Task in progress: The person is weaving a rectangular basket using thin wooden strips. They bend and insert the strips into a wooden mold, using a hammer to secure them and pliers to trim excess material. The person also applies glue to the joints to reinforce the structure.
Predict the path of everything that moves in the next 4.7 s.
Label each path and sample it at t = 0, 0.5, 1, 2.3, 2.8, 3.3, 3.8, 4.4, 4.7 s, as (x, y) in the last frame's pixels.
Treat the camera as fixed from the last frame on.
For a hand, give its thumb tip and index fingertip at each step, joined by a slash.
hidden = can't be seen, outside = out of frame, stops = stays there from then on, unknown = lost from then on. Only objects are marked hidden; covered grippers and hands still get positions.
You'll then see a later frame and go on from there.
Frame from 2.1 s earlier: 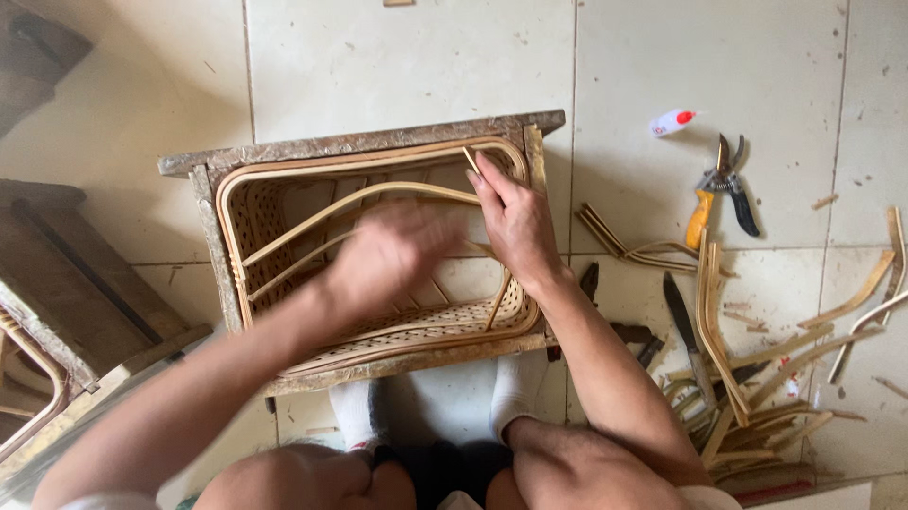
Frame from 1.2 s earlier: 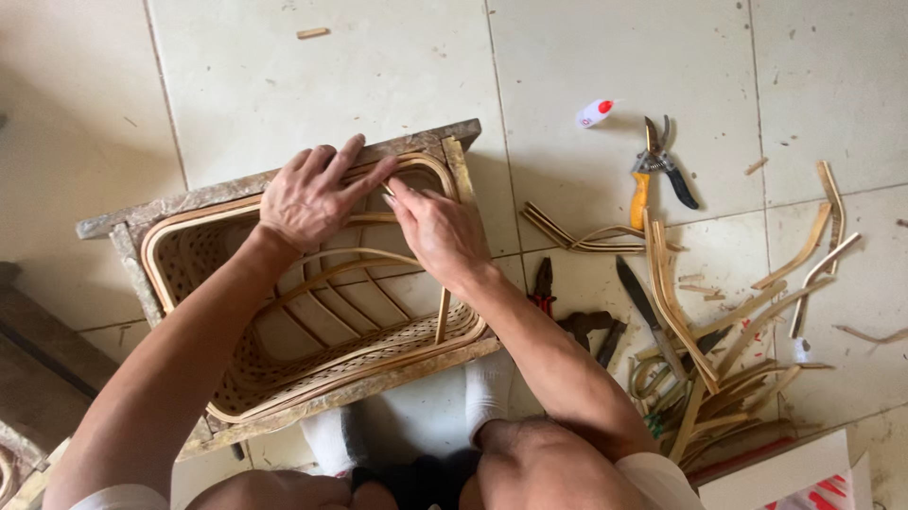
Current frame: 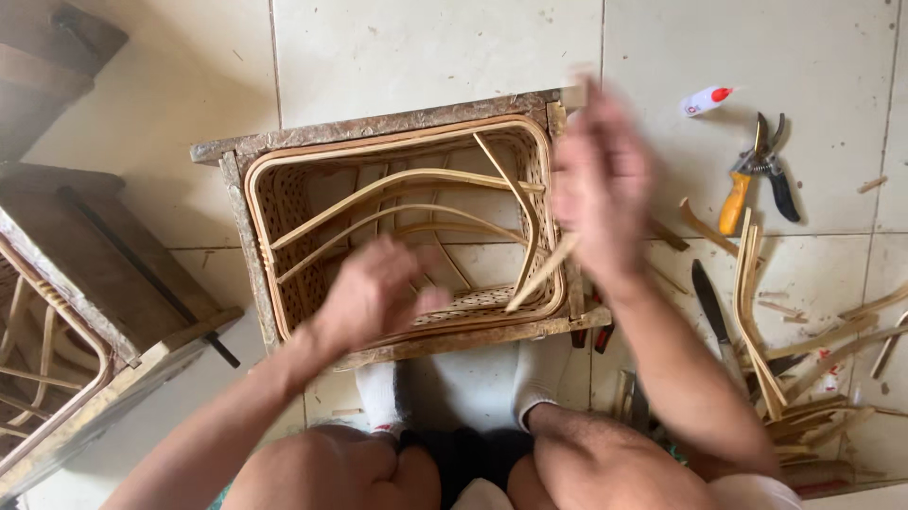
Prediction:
wooden mold holding a woven basket: (407, 231) (408, 243) (408, 244) (406, 246) (413, 231) (414, 247) (425, 248) (424, 252) (420, 245)
bent bamboo strip: (572, 234) (496, 236) (490, 243) (500, 230) stops
dark bent bamboo strip: (660, 231) (660, 231) (660, 231) (654, 166) (429, 239) (450, 252) (464, 258) (459, 244) (459, 244)
bent bamboo strip: hidden (618, 249) (618, 249) (618, 249) (618, 249) (618, 249) (618, 249) (618, 233) (687, 175)
left hand: (450, 293)/(439, 257) (430, 359)/(428, 323) (430, 204)/(404, 134) (387, 375)/(390, 332) (398, 362)/(402, 325) (414, 310)/(409, 292) (397, 185)/(409, 130) (387, 356)/(381, 302) (386, 386)/(382, 341)
right hand: (575, 129)/(558, 106) (480, 161)/(474, 132) (458, 176)/(457, 153) (639, 146)/(647, 143) (423, 165)/(425, 125) (428, 182)/(426, 151) (424, 182)/(419, 162) (605, 202)/(621, 196) (700, 137)/(709, 108)

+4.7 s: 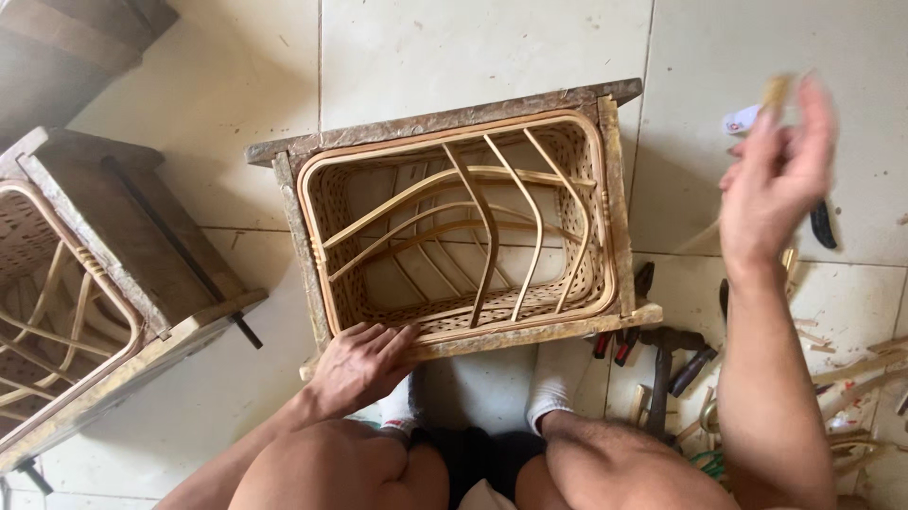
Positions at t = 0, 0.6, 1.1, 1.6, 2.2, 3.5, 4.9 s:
wooden mold holding a woven basket: (457, 229) (460, 218) (460, 229) (463, 235) (461, 225) (488, 209) (457, 211)
bent bamboo strip: (752, 170) (451, 230) (467, 237) (423, 199) stops
bent bamboo strip: (746, 238) (746, 238) (746, 238) (746, 238) (656, 231) (431, 243) (422, 237)
left hand: (414, 366)/(413, 321) (421, 358)/(417, 310) (396, 166)/(425, 139) (365, 276)/(362, 230) (392, 365)/(394, 329) (362, 156)/(384, 129) (319, 170)/(298, 157)
right hand: (768, 132)/(781, 102) (431, 167)/(423, 139) (429, 180)/(426, 161) (682, 182)/(697, 158) (679, 138)/(691, 95) (398, 179)/(395, 155) (544, 332)/(533, 312)

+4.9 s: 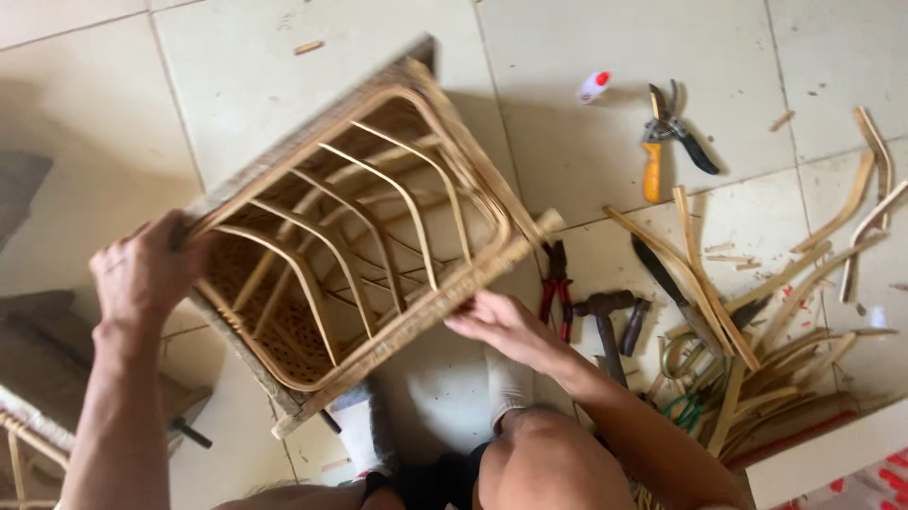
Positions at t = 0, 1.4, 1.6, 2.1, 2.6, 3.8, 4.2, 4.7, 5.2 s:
wooden mold holding a woven basket: (355, 238) (337, 192) (341, 185) (355, 187) (349, 199) (317, 205) (328, 205) stops
ball-peen hammer: (607, 337) (331, 324) (332, 366) (320, 353) (271, 367) (392, 365) (401, 345) (406, 327) (391, 338)
left hand: (210, 237)/(188, 231) (318, 385)/(248, 329) (303, 380)/(246, 326) (305, 386)/(258, 329) (297, 385)/(246, 331) (307, 396)/(296, 360) (300, 393)/(311, 364) (324, 394)/(302, 342) (334, 389)/(314, 357)
right hand: (462, 326)/(451, 311) (356, 286)/(335, 329) (343, 340)/(324, 374) (324, 361)/(332, 367) (285, 367)/(299, 352) (414, 381)/(392, 349) (416, 367)/(399, 331) (413, 318)/(420, 335) (378, 321)/(403, 346)

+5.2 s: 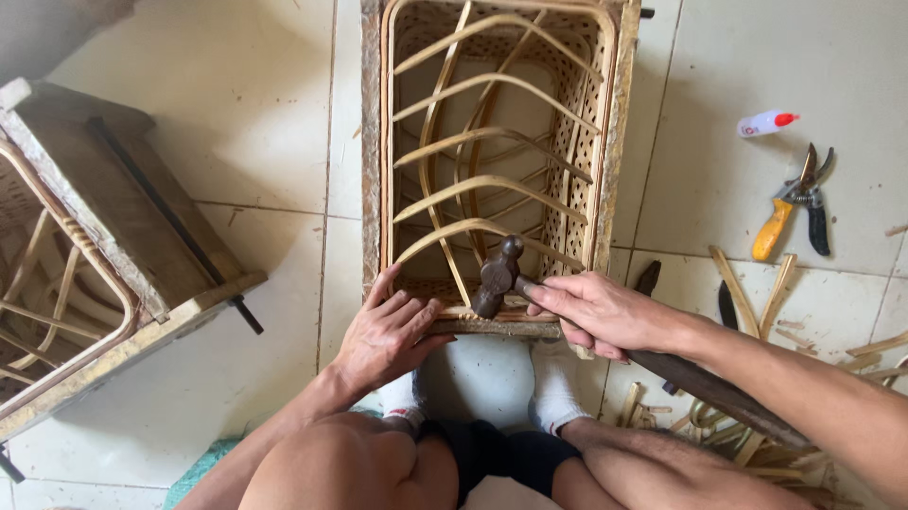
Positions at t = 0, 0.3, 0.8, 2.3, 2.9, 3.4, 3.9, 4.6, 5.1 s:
wooden mold holding a woven basket: (494, 159) (488, 160) (481, 162) (484, 157) (483, 159) (480, 174) (487, 156) (475, 163) (478, 162)
ball-peen hammer: (560, 307) (573, 311) (622, 354) (524, 286) (483, 298) (494, 311) (704, 290) (649, 299) (647, 233)
left hand: (445, 336)/(440, 299) (444, 337)/(438, 298) (443, 337)/(447, 297) (402, 343)/(339, 266) (399, 331)/(338, 261) (402, 334)/(341, 264) (446, 341)/(455, 291) (468, 336)/(478, 301) (471, 335)/(480, 296)
right hand: (541, 286)/(537, 317) (563, 294)/(552, 318) (629, 364)/(620, 333) (507, 266)/(495, 299) (447, 280)/(454, 309) (470, 284)/(467, 317) (709, 271)/(674, 266) (649, 308)/(629, 298) (646, 242)/(627, 238)

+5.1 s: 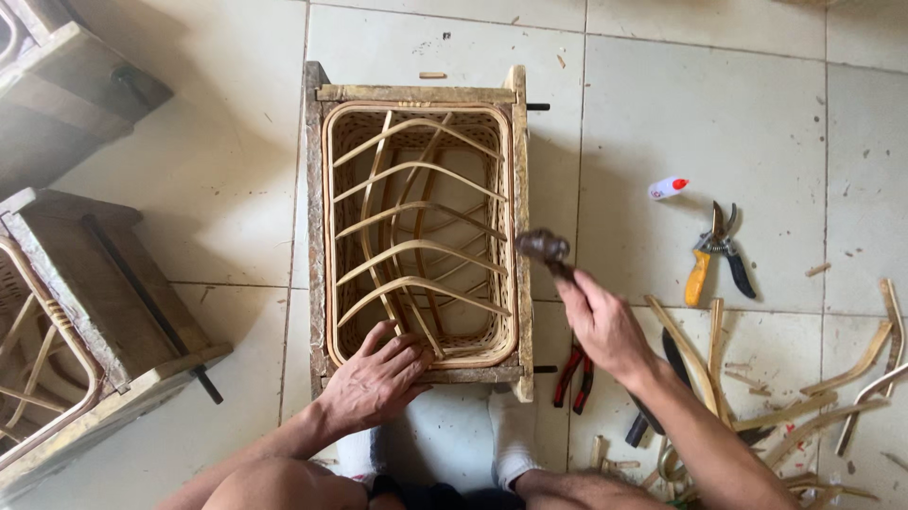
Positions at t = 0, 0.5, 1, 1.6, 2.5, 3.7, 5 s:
wooden mold holding a woven basket: (420, 234) (431, 246) (407, 232) (412, 231) (409, 242) (413, 233) (443, 268)
ball-peen hammer: (570, 283) (540, 166) (333, 120) (259, 151) (620, 332) (593, 315) (593, 315)
red and black pliers: (575, 368) (575, 368) (575, 368) (575, 368) (575, 368) (573, 360) (438, 161)
left hand: (424, 390)/(430, 352) (434, 387)/(429, 352) (338, 284)/(283, 240) (337, 287)/(303, 254) (333, 293)/(305, 259) (405, 72)/(405, 61) (474, 121)/(477, 118)
right hand: (568, 291)/(556, 290) (555, 146)/(548, 162) (415, 138)/(411, 142) (318, 151)/(317, 143) (617, 312)/(632, 297) (560, 378)/(599, 364) (493, 194)/(479, 192)

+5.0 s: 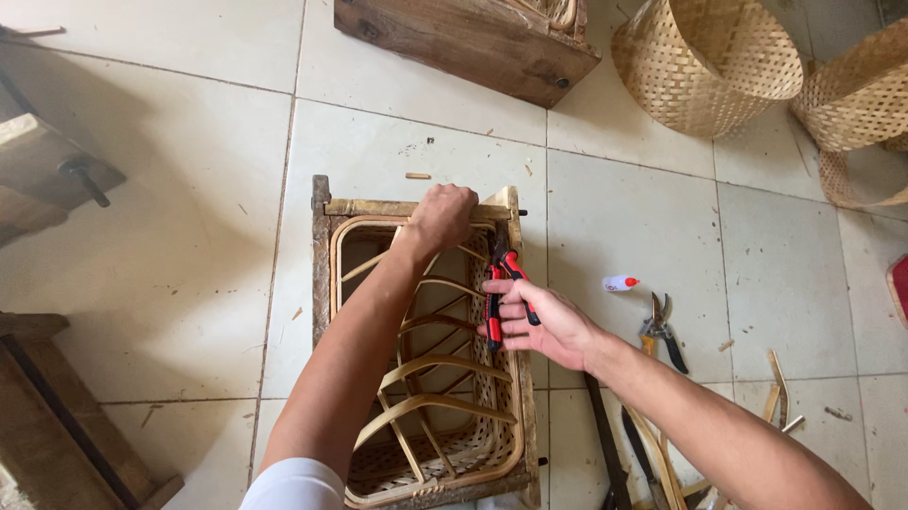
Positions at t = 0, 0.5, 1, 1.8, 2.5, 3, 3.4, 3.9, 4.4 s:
wooden mold holding a woven basket: (426, 354) (422, 352) (423, 348) (421, 352) (413, 351) (417, 336) (421, 328) (420, 321) (422, 315)
red and black pliers: (504, 276) (504, 273) (502, 270) (506, 272) (505, 275) (491, 271) (389, 252) (383, 231) (452, 237)
left hand: (458, 218)/(459, 215) (464, 223)/(467, 213) (468, 224)/(466, 213) (463, 226)/(466, 215) (460, 228)/(467, 198) (330, 255)/(306, 228) (337, 239)/(322, 218) (341, 236)/(321, 213) (337, 228)/(320, 210)
right hand: (508, 293)/(484, 288) (510, 291)/(496, 295) (508, 301)/(485, 297) (512, 296)/(494, 298) (511, 297)/(498, 305) (504, 312)/(479, 302) (407, 278)/(404, 277) (404, 263)/(419, 262) (470, 261)/(446, 265)

